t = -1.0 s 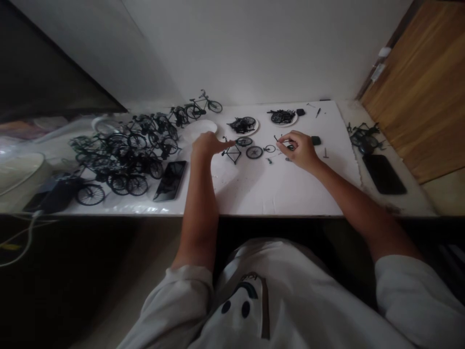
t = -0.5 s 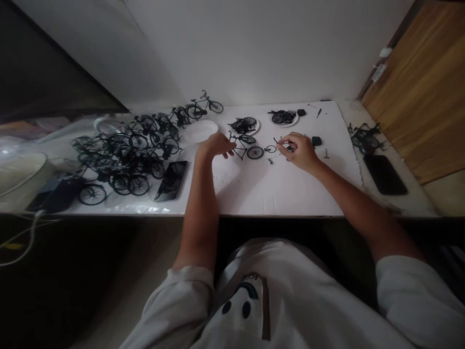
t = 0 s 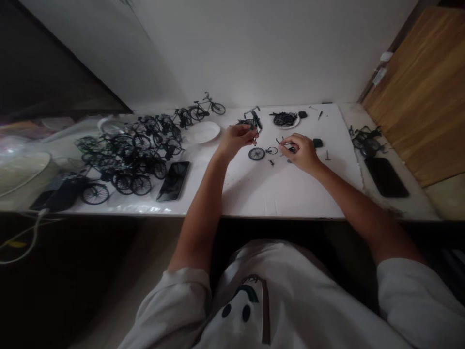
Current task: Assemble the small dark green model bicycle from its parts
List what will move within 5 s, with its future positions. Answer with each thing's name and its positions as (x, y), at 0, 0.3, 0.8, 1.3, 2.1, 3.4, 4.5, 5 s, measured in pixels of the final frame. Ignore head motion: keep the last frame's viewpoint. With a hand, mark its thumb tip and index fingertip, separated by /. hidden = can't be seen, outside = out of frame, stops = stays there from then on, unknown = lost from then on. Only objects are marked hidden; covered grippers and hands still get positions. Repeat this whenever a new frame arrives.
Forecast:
dark green model bicycle frame with front wheel: (252, 123) (270, 125) (276, 127) (276, 126) (278, 129) (280, 132) (275, 130) (276, 130)
left hand: (259, 131)/(254, 132) (276, 139)/(270, 136) (280, 140)/(273, 138) (280, 141)/(274, 139) (280, 143)/(276, 139) (280, 147)/(277, 144) (274, 143)/(273, 138) (274, 145)/(274, 139)

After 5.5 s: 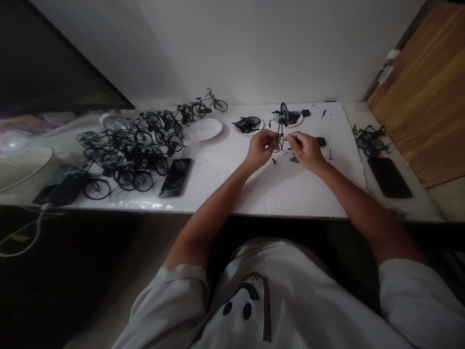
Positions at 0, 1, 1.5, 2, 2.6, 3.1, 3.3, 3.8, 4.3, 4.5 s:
dark green model bicycle frame with front wheel: (280, 129) (279, 128) (279, 130) (277, 129) (278, 126) (278, 126) (278, 127) (281, 126) (270, 125) (271, 124)
small dark-handled screwdriver: (298, 142) (297, 144) (300, 143) (298, 145) (310, 142) (311, 142) (310, 143) (310, 142) (300, 141) (300, 141)
left hand: (277, 145)/(278, 138) (273, 145)/(275, 140) (274, 146)/(275, 143) (272, 147)/(272, 142) (264, 147)/(271, 143) (265, 145)/(271, 140) (264, 147)/(271, 143) (271, 143)/(275, 138) (273, 134)/(268, 134) (279, 138)/(267, 136)
right hand: (287, 138)/(285, 141) (285, 143)/(288, 140) (288, 136)/(295, 148) (284, 142)/(283, 146) (283, 134)/(283, 151) (280, 145)/(281, 150) (281, 141)/(281, 157) (282, 133)/(284, 151) (290, 133)/(289, 142) (289, 136)/(287, 141)

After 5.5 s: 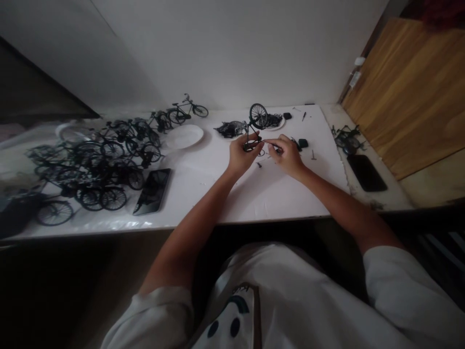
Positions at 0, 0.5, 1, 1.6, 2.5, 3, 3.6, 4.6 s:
right hand: (267, 144)/(262, 141) (267, 143)/(265, 141) (269, 142)/(265, 141) (268, 144)/(264, 142) (270, 144)/(266, 143) (272, 145)/(267, 144) (272, 145)/(267, 144) (269, 146)/(272, 145)

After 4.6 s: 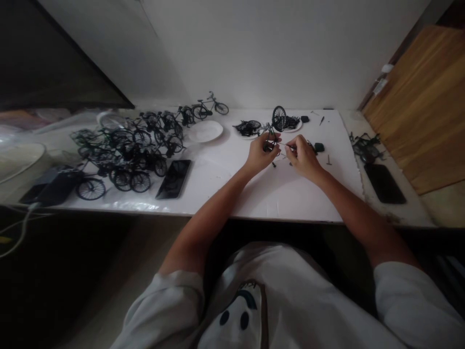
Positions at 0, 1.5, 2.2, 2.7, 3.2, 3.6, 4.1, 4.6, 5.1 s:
small dark-handled screwdriver: (296, 148) (307, 146) (309, 147) (309, 147) (309, 148) (297, 149) (293, 151) (293, 152) (309, 148)
right hand: (285, 147)/(288, 148) (285, 145)/(283, 149) (287, 141)/(282, 157) (283, 147)/(282, 152) (283, 142)/(280, 158) (285, 142)/(290, 155) (280, 148)/(281, 151) (279, 147)/(280, 151) (277, 148)/(284, 161)

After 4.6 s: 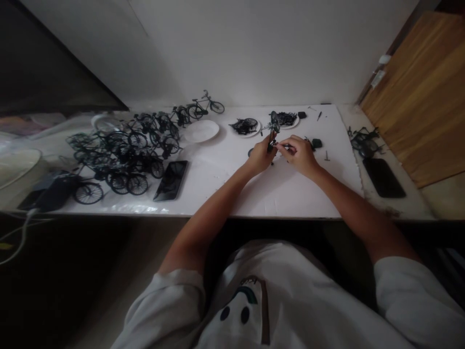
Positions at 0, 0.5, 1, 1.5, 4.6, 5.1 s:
dark green model bicycle frame with front wheel: (273, 134) (274, 133) (276, 133) (275, 133) (286, 134) (280, 139)
small dark-handled screwdriver: (290, 148) (306, 144) (306, 144) (306, 144) hidden (304, 145)
right hand: (276, 144)/(278, 148) (273, 145)/(281, 158) (276, 139)/(283, 157) (275, 148)/(278, 158) (279, 145)/(282, 139) (276, 149)/(279, 142)

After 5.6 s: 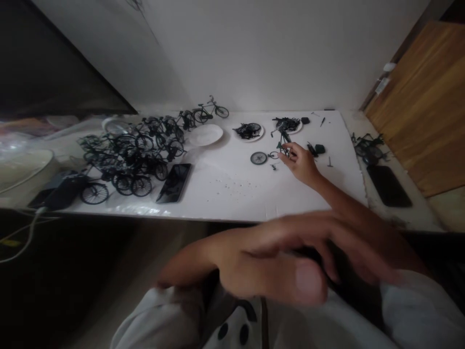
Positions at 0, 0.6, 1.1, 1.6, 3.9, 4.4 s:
left hand: (314, 285)/(335, 267) (189, 176)/(183, 178) (190, 174)/(184, 177) (245, 187)/(249, 181) unknown

